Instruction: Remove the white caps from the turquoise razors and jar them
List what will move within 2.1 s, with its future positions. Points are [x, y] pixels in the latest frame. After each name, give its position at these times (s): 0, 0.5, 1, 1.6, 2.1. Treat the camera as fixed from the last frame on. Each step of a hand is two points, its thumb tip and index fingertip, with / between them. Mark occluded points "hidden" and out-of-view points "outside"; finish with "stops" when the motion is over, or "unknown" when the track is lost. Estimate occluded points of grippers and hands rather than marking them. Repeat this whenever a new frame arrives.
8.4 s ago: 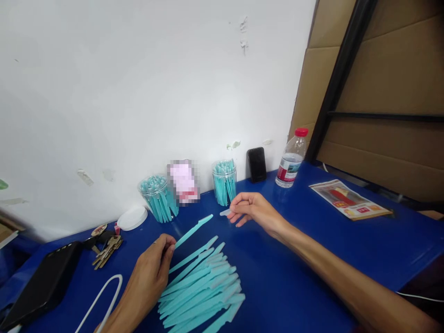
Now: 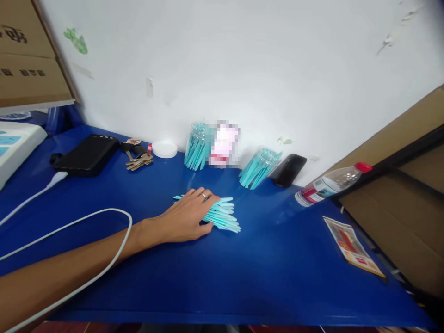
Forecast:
left hand: [210, 222]/[221, 204] [209, 232]/[220, 197] [202, 224]/[207, 199] [202, 226]/[207, 208] [193, 212]/[204, 202]

